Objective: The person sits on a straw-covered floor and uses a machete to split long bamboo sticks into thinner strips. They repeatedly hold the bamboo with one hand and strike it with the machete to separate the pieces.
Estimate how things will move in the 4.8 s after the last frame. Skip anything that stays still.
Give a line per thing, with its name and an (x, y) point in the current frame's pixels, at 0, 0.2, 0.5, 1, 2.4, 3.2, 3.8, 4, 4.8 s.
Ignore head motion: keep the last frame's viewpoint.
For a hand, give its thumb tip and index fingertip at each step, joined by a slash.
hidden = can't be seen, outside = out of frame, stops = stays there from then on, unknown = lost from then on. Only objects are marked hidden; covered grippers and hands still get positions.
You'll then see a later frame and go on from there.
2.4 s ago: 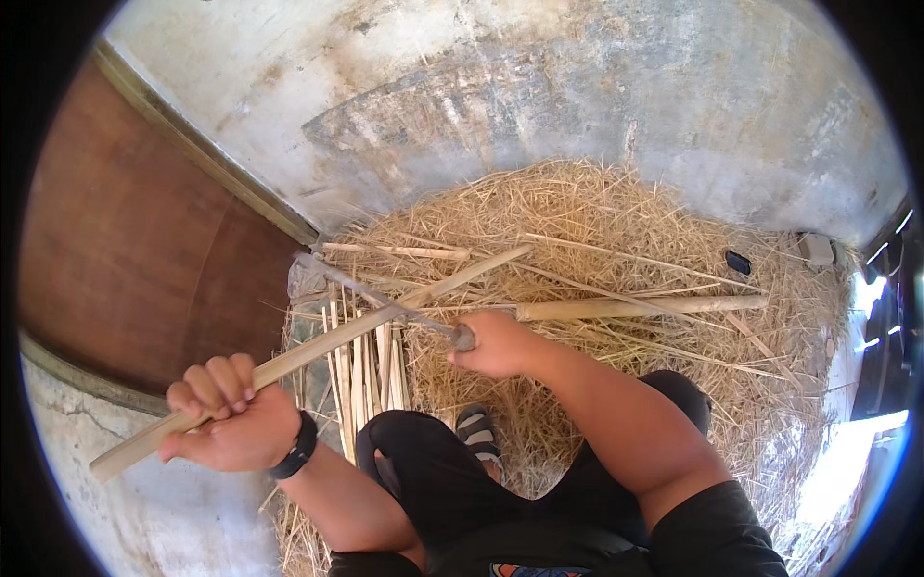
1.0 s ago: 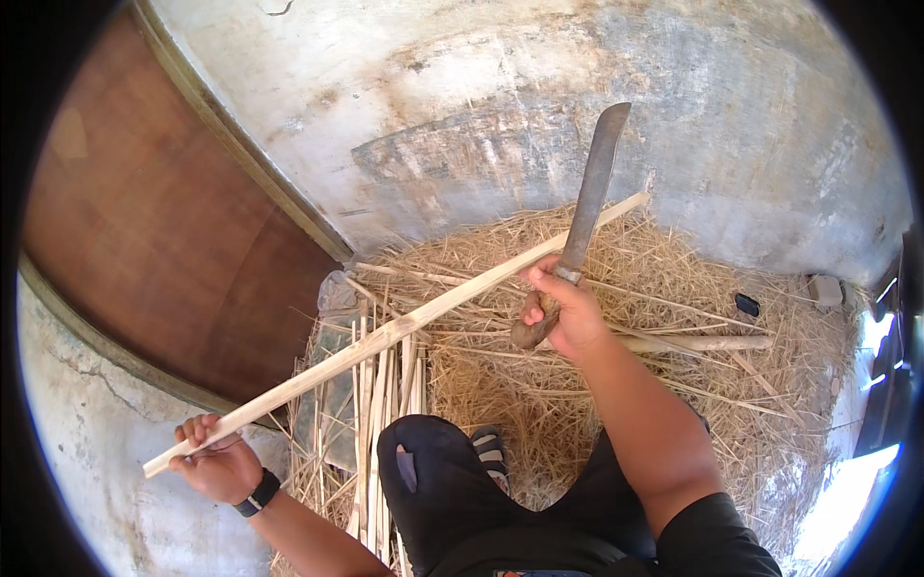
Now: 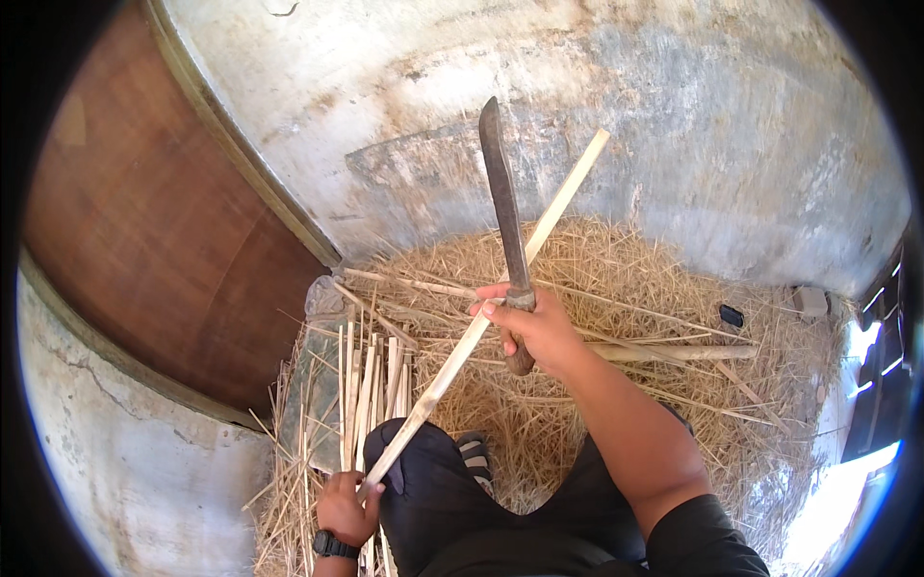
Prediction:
machete: (510, 234) (510, 225) (435, 338) (450, 348) (453, 378) (515, 268) (452, 387) (499, 304) (440, 417)
long pale bamboo strip: (481, 325) (480, 321) (459, 357) (477, 384) (480, 367) (481, 365) (480, 373) (481, 366) (469, 362)
left hand: (380, 489)/(359, 479) (390, 509)/(376, 511) (397, 529)/(397, 534) (401, 538)/(391, 543) (394, 532)/(396, 540) (395, 531)/(395, 539) (399, 534)/(395, 536) (395, 532)/(395, 539) (390, 530)/(393, 540)
right hand: (486, 310)/(483, 297) (484, 309)/(483, 299) (516, 363)/(521, 348) (521, 378)/(527, 362) (528, 391)/(534, 373) (547, 347)/(557, 334) (528, 390)/(533, 374) (550, 344)/(559, 337) (518, 392)/(521, 373)

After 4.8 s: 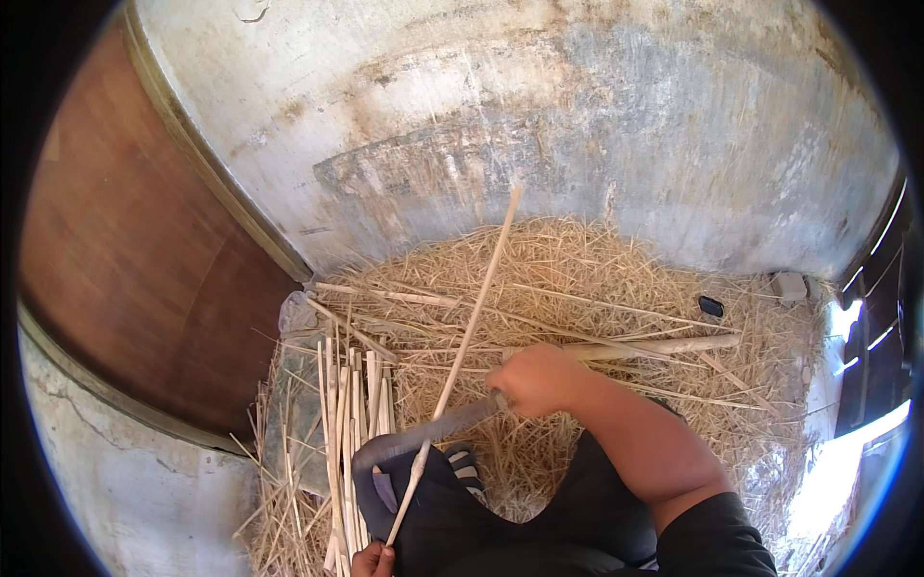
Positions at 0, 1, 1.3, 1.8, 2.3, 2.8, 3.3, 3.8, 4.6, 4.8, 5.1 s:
machete: (430, 430) (433, 440) (454, 331) (444, 381) (439, 418) (459, 377) (459, 354) (503, 284) (460, 365) (510, 265) (448, 342)
long pale bamboo strip: (455, 371) (459, 377) (462, 381) (471, 388) (468, 386) (471, 388) (468, 377) (471, 379) (464, 378) (456, 376) (421, 352)
left hand: (388, 548)/(393, 559) (396, 554)/(392, 551) (396, 551)/(393, 546) (397, 555)/(389, 550) (396, 563)/(384, 552) (395, 559)/(385, 553) (394, 558)/(385, 555) (399, 556)/(384, 553) (393, 559)/(382, 555) (385, 559)/(377, 557) (370, 546)/(368, 545)
right hand: (509, 399)/(511, 379) (518, 404)/(520, 388) (518, 375)/(530, 356) (522, 391)/(528, 376) (523, 390)/(516, 379) (539, 371)/(542, 355) (546, 352)/(545, 345) (557, 327)/(561, 322) (543, 358)/(547, 348) (559, 322)/(571, 312) (534, 351)/(536, 337)

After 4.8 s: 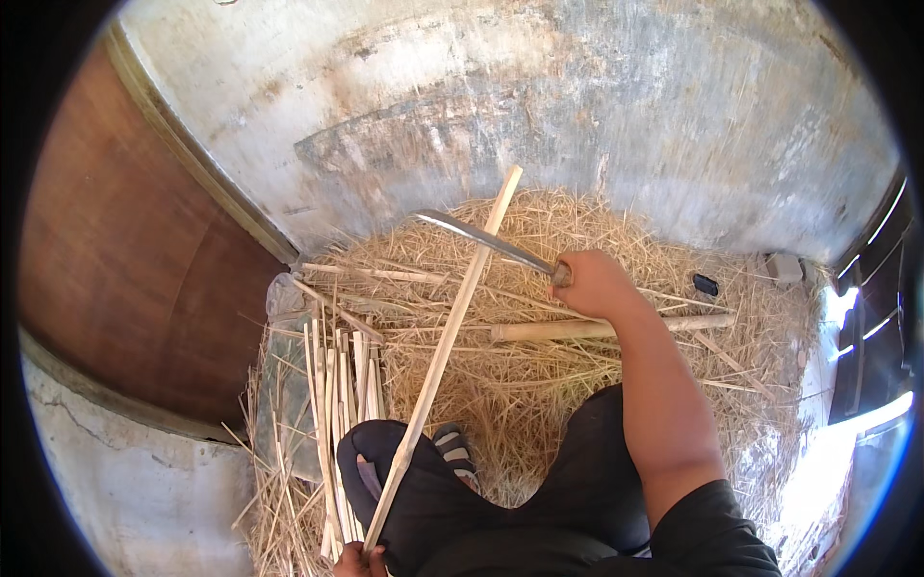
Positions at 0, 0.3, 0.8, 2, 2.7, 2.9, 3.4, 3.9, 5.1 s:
machete: (491, 242) (428, 325) (450, 268) (388, 389) (399, 312) (395, 383) (464, 228) (463, 249) (435, 323)
long pale bamboo strip: (440, 358) (403, 335) (406, 298) (443, 265) (440, 255) (451, 265) (441, 278) (452, 311) (460, 375)
left hand: (377, 548)/(369, 547) (360, 537)/(358, 535) (329, 499)/(326, 498) (401, 485)/(382, 470) (413, 480)/(389, 465) (414, 480)/(388, 463) (398, 489)/(377, 481) (360, 516)/(359, 520) (369, 549)/(368, 557)
right hand: (544, 301)/(557, 290) (518, 333)/(520, 317) (518, 314)/(521, 301) (486, 363)/(484, 349) (502, 339)/(494, 325) (500, 356)/(491, 345) (529, 304)/(522, 295) (517, 309)/(523, 300) (525, 342)/(529, 332)

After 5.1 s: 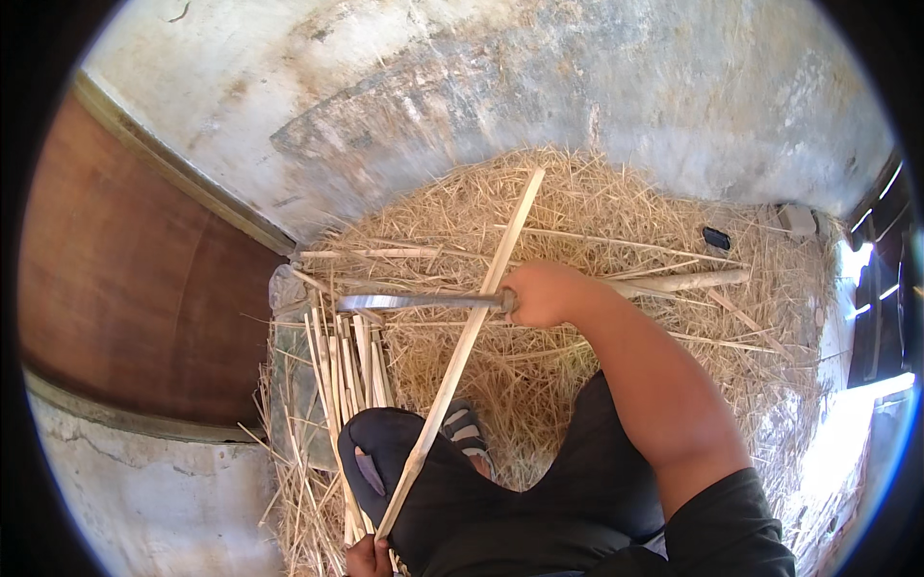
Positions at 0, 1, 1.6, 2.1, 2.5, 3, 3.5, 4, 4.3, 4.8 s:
machete: (426, 300) (442, 287) (497, 233) (451, 220) (495, 179) (443, 226) (430, 273) (491, 169) (448, 237) (478, 180)
long pale bamboo strip: (463, 351) (465, 339) (475, 333) (430, 261) (499, 204) (482, 196) (494, 212) (481, 197) (491, 212) (488, 212)
left hand: (382, 537)/(384, 544) (385, 534)/(381, 539) (385, 532)/(388, 535) (375, 490)/(361, 494) (399, 372)/(380, 376) (409, 318)/(390, 332) (425, 341)/(404, 349) (422, 331)/(400, 345) (415, 328)/(394, 335) (400, 318)/(383, 326)
right hand: (524, 313)/(528, 302) (545, 299)/(547, 294) (563, 270)/(569, 263) (529, 267)/(532, 260) (547, 241)/(545, 239) (523, 256)/(529, 249) (520, 263)/(525, 257) (543, 234)/(548, 235) (538, 242)/(542, 239) (545, 242)/(549, 237)

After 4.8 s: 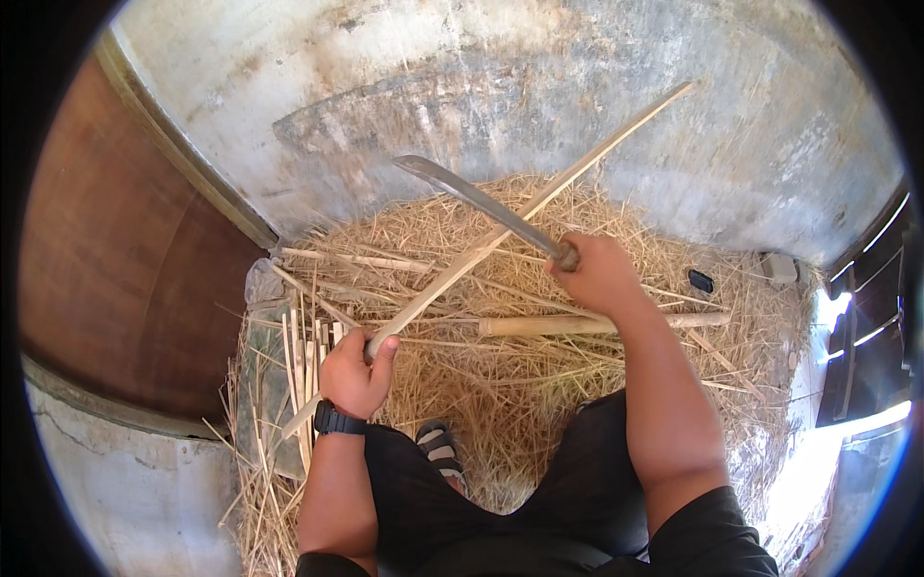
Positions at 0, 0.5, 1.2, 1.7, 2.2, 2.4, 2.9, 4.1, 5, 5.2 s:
machete: (488, 205) (454, 243) (508, 186) (463, 241) (434, 294) (481, 222) (471, 220) (497, 209) (488, 211) (510, 209)
long pale bamboo strip: (494, 239) (498, 236) (497, 228) (498, 221) (513, 232) (501, 232) (499, 236) (498, 234) (486, 225) (483, 233)
left hand: (394, 338)/(373, 344) (396, 340)/(383, 350) (412, 348)/(388, 358) (412, 348)/(394, 350) (404, 347)/(388, 348) (404, 347)/(387, 348) (407, 351)/(386, 354) (406, 347)/(380, 357) (398, 340)/(379, 347) (396, 341)/(375, 348)
right hand: (548, 276)/(551, 271) (530, 287)/(539, 282) (552, 269)/(558, 269) (536, 284)/(547, 278) (531, 290)/(535, 288) (553, 272)/(557, 269) (552, 276)/(552, 268) (557, 269)/(563, 269) (541, 271)/(553, 269) (555, 264)/(565, 261)

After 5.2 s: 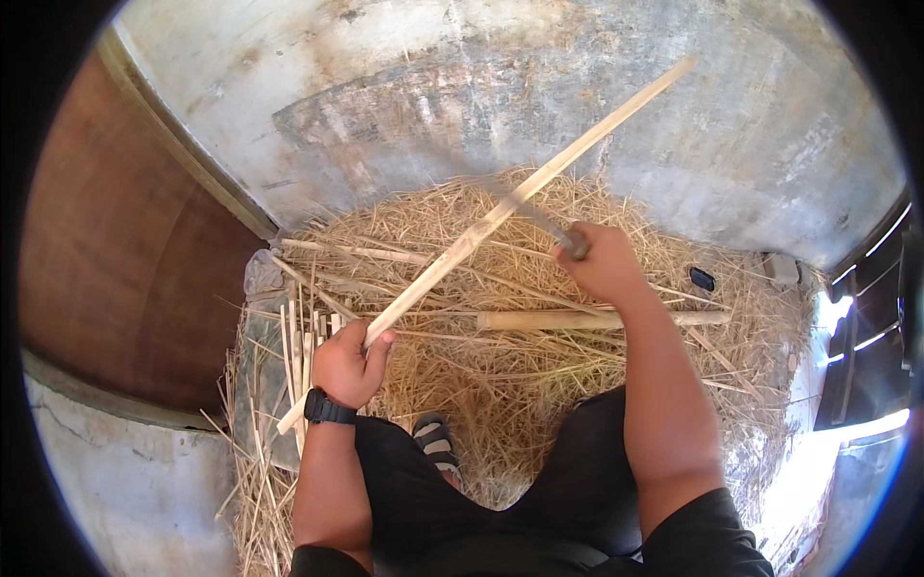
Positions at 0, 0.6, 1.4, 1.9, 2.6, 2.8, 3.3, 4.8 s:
machete: (513, 201) (507, 222) (657, 177) (646, 171) (639, 191) (623, 194) (623, 197) (365, 400)
long pale bamboo strip: (485, 225) (487, 228) (436, 266) (493, 239) (493, 239) (493, 239) (493, 239) hidden
long pale bamboo strip: hidden hidden hidden hidden hidden hidden (320, 434) (399, 321)
left hand: (394, 332)/(373, 340) (393, 329)/(371, 340) (357, 309)/(334, 307) (335, 298)/(325, 292) (373, 488)/(358, 485) (360, 489)/(349, 490) (334, 485)/(330, 485) (350, 509)/(363, 518)
right hand: (557, 257)/(568, 255) (536, 271)/(545, 268) (621, 217)/(630, 223) (614, 219)/(625, 231) (610, 226)/(620, 239) (597, 227)/(608, 240) (596, 227)/(607, 239) (469, 355)/(473, 343)

